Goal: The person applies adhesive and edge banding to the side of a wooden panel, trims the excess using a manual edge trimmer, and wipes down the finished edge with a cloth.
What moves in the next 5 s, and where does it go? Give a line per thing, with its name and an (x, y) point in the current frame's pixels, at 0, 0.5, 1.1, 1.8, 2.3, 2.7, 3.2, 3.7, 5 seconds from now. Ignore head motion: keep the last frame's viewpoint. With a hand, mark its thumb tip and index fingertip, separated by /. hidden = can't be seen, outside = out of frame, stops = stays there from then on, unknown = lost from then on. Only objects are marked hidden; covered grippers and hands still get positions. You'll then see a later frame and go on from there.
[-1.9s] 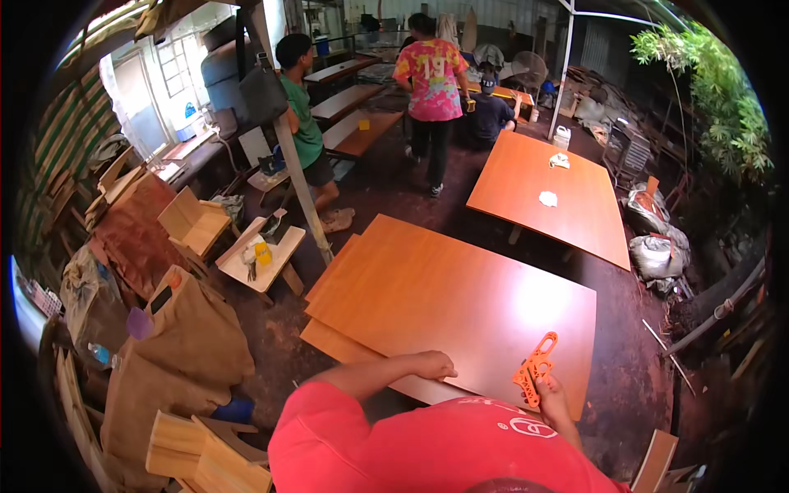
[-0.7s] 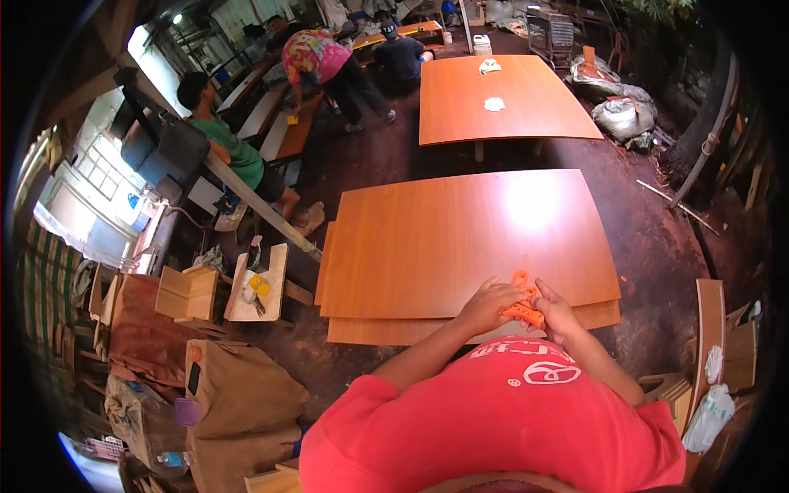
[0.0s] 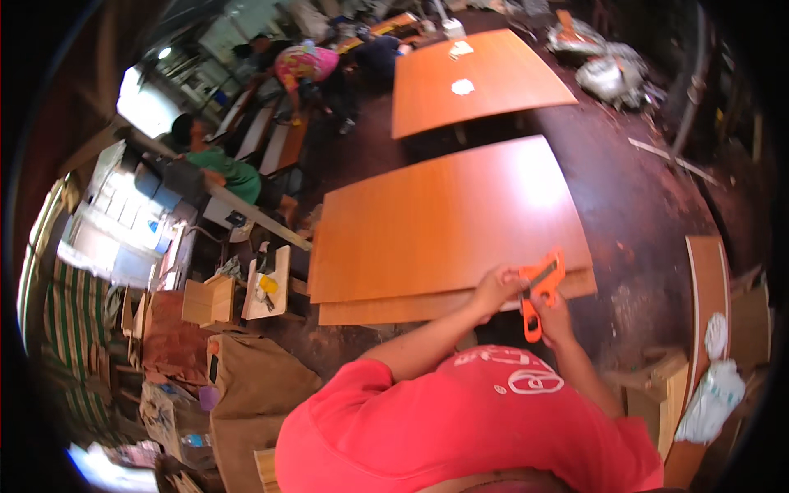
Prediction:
orange manual edge trimmer: (539, 286) (556, 277) (515, 282) (597, 300) (603, 292) (604, 289) (600, 280) stops
left hand: (524, 274)/(523, 272) (531, 275)/(532, 278) (472, 281)/(474, 283) (562, 265)/(570, 247) (589, 271)/(591, 261) (595, 267)/(594, 260) (516, 210)/(519, 194) unknown
right hand: (532, 293)/(533, 286) (550, 283)/(550, 275) (506, 284)/(511, 279) (595, 295)/(597, 298) (598, 288)/(602, 290) (599, 285)/(602, 288) (595, 276)/(597, 280) (597, 276)/(596, 282) (601, 279)/(600, 284)

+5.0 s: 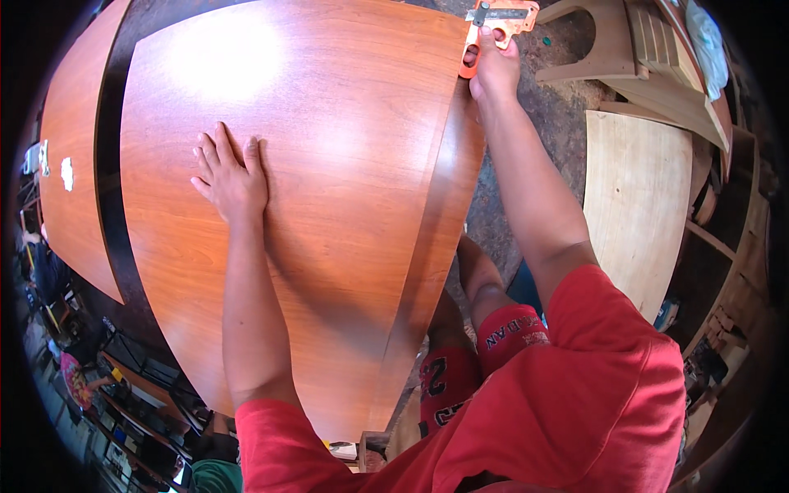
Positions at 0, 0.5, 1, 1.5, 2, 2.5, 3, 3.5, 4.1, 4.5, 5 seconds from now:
orange manual edge trimmer: (496, 22) (494, 28) (490, 51) (492, 43) (487, 75) (484, 87) (479, 104) (473, 130) (466, 159) (469, 141) (469, 148)
right hand: (483, 25)/(490, 32) (482, 34)/(487, 38) (476, 58)/(482, 60) (476, 50)/(483, 53) (469, 84)/(477, 85) (467, 96)/(474, 96) (463, 113)/(471, 115) (457, 142)/(462, 142) (448, 172)/(458, 170) (451, 152)/(459, 150) (448, 158)/(458, 156)

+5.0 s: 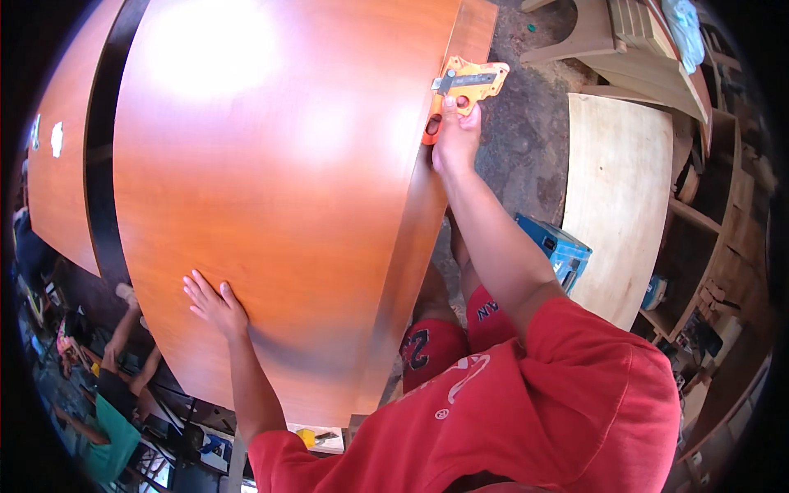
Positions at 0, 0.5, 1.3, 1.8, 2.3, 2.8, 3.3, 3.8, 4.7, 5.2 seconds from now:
orange manual edge trimmer: (466, 86) (463, 88) (452, 136) (438, 178) (434, 205) (423, 244) (421, 249) (423, 248) (418, 222) (427, 207)
right hand: (446, 95)/(456, 95) (447, 98)/(456, 100) (434, 144)/(441, 145) (424, 184)/(430, 187) (419, 214)/(427, 214) (407, 253)/(414, 252) (407, 256)/(413, 249) (406, 249)/(406, 245) (400, 231)/(407, 217) (407, 213)/(409, 204)

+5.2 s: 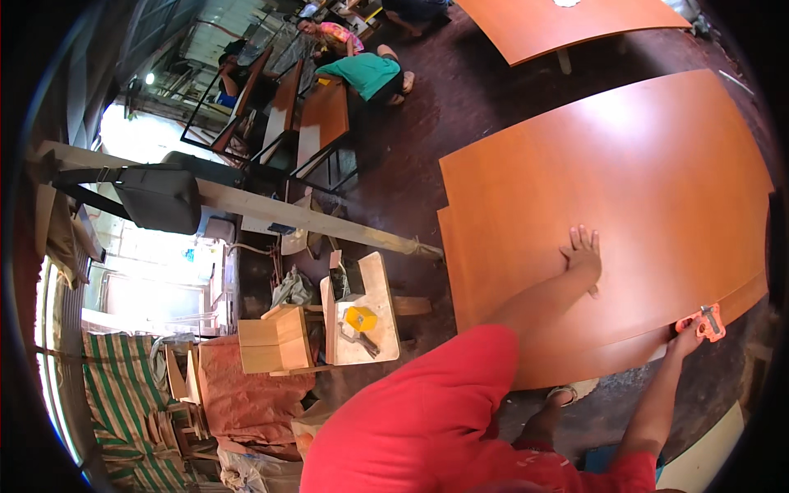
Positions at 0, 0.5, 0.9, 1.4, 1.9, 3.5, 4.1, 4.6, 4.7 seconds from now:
orange manual edge trimmer: (705, 323) (711, 324) (710, 327) (712, 328) (711, 324) (704, 327) (697, 332) (677, 342) (673, 343)
right hand: (699, 313)/(698, 312) (705, 314)/(705, 313) (702, 317)/(702, 316) (704, 317)/(703, 317) (704, 314)/(703, 313) (696, 319)/(698, 326) (688, 323)/(691, 329) (668, 333)/(671, 340) (664, 335)/(666, 343)

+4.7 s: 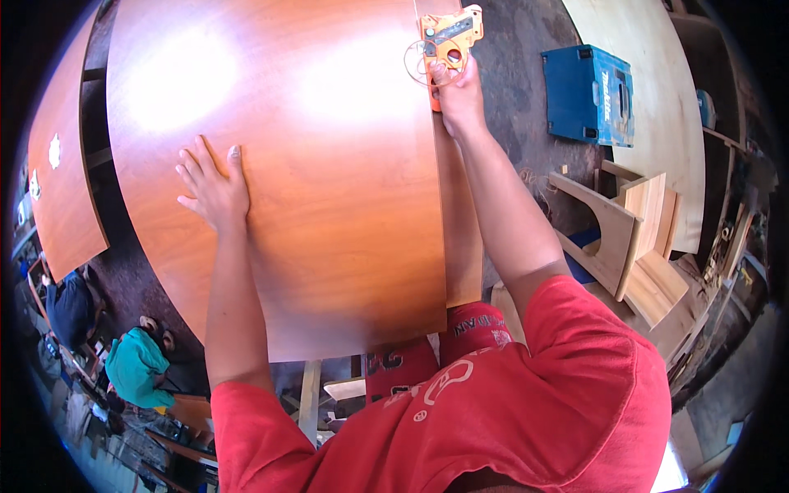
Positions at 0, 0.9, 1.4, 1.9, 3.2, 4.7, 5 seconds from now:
orange manual edge trimmer: (449, 39) (458, 120) (462, 161) (459, 158) (465, 198) (470, 184) (466, 197)
left hand: (237, 146)/(197, 135) (234, 142)/(195, 133) (233, 140)/(194, 130) (252, 154)/(210, 139) (309, 189)/(266, 165) unknown
right hand: (432, 55)/(444, 50) (444, 145)/(458, 126) (446, 189)/(461, 164) (447, 181)/(464, 153) (453, 220)/(466, 195) (451, 208)/(462, 186) (450, 220)/(460, 197)

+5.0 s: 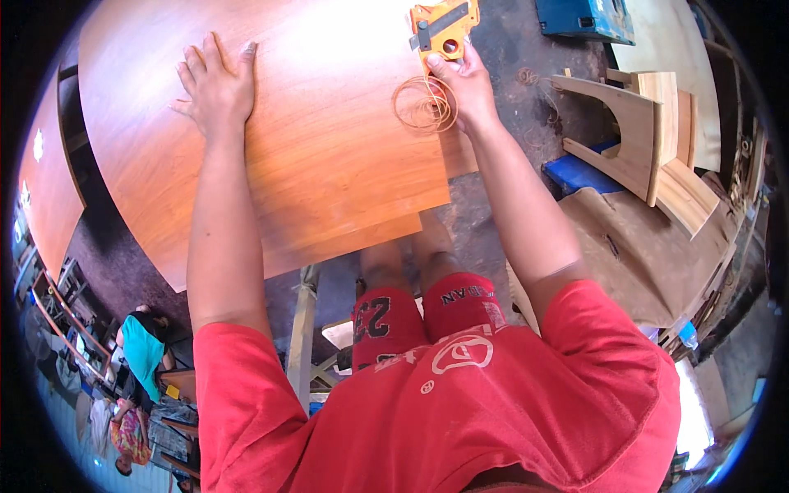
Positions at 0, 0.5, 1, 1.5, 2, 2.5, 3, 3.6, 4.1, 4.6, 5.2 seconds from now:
orange manual edge trimmer: (443, 30) (451, 60) (456, 87) (459, 87) (462, 115) (465, 132) (471, 155) (471, 172) (472, 181) (494, 128) outside
right hand: (428, 55)/(436, 35) (437, 87)/(451, 59) (444, 115)/(458, 90) (446, 110)/(453, 90) (448, 141)/(458, 117) (451, 161)/(463, 135) (458, 184)/(467, 157) (458, 197)/(468, 172) (459, 210)/(468, 186) (477, 152)/(485, 135) outside

